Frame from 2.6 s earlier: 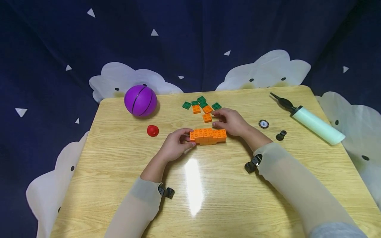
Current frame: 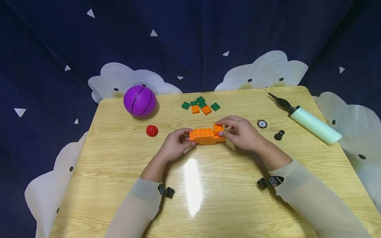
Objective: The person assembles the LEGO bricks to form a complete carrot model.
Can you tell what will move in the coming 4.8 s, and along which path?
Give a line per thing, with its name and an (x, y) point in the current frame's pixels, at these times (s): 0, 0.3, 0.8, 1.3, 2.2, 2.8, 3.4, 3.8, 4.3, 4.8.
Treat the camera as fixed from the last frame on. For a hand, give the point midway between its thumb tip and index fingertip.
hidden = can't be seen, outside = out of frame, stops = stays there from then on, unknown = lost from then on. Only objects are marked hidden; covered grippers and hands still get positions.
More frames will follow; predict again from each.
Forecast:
small orange LEGO brick: (206, 110) (206, 110) (206, 110) (206, 110) (206, 110) (206, 110) (206, 110) (206, 109) (209, 114) (212, 116)
right hand: (219, 129) (218, 131) (217, 133) (217, 133) (217, 126) (215, 116) (211, 112) (207, 111) (210, 115) (213, 117)

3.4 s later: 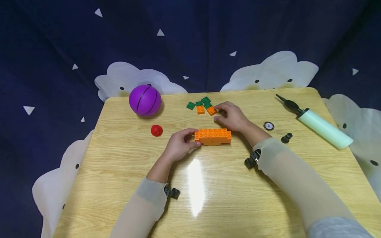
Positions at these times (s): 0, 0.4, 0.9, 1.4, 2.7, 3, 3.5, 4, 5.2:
small orange LEGO brick: (211, 110) (211, 110) (214, 115) (217, 117) (220, 122) (220, 126) (220, 129) stops
right hand: (216, 113) (213, 111) (215, 116) (218, 117) (220, 121) (219, 125) (220, 130) stops

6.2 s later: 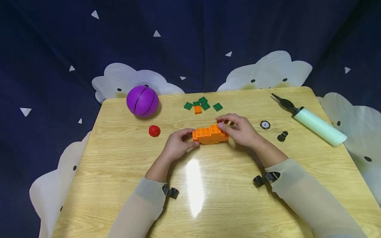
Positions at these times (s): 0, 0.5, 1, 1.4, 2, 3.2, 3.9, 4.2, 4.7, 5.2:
small orange LEGO brick: (198, 110) (198, 110) (198, 110) (198, 110) (198, 110) (210, 116) (210, 115) (209, 115) (205, 123) (206, 128)
right hand: (219, 122) (213, 116) (209, 111) (205, 112) (201, 112) (213, 117) (212, 115) (210, 116) (208, 124) (208, 129)

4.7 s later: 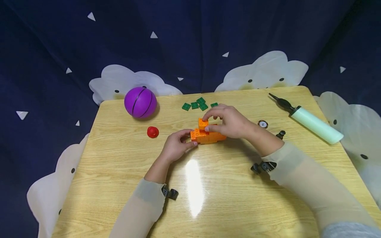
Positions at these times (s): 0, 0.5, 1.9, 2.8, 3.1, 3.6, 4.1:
green square LEGO plate: (214, 105) (214, 105) (214, 105) (214, 105) (214, 105) (218, 110) (222, 114)
right hand: (206, 125) (206, 130) (206, 133) (224, 112) (221, 107) (220, 111) (221, 114)

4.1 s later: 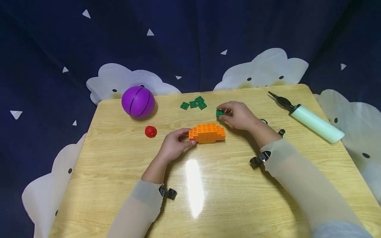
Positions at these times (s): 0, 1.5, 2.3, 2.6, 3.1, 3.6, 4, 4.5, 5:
green square LEGO plate: (220, 113) (217, 127) stops
green square LEGO plate: (202, 106) (202, 106) (202, 106) (202, 106) (202, 106) (202, 106) (202, 106) (201, 106) (209, 112)
right hand: (220, 113) (215, 128) (216, 126) (218, 120) (218, 111) (213, 109) (209, 109) (206, 109) (212, 114)

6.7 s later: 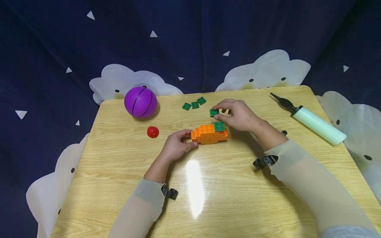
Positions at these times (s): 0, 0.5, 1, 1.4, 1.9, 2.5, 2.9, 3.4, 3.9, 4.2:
green square LEGO plate: (214, 113) (211, 116) (210, 123) (209, 126) stops
right hand: (215, 113) (212, 117) (210, 124) (209, 127) (210, 128) (209, 129) (213, 128) (225, 134) stops

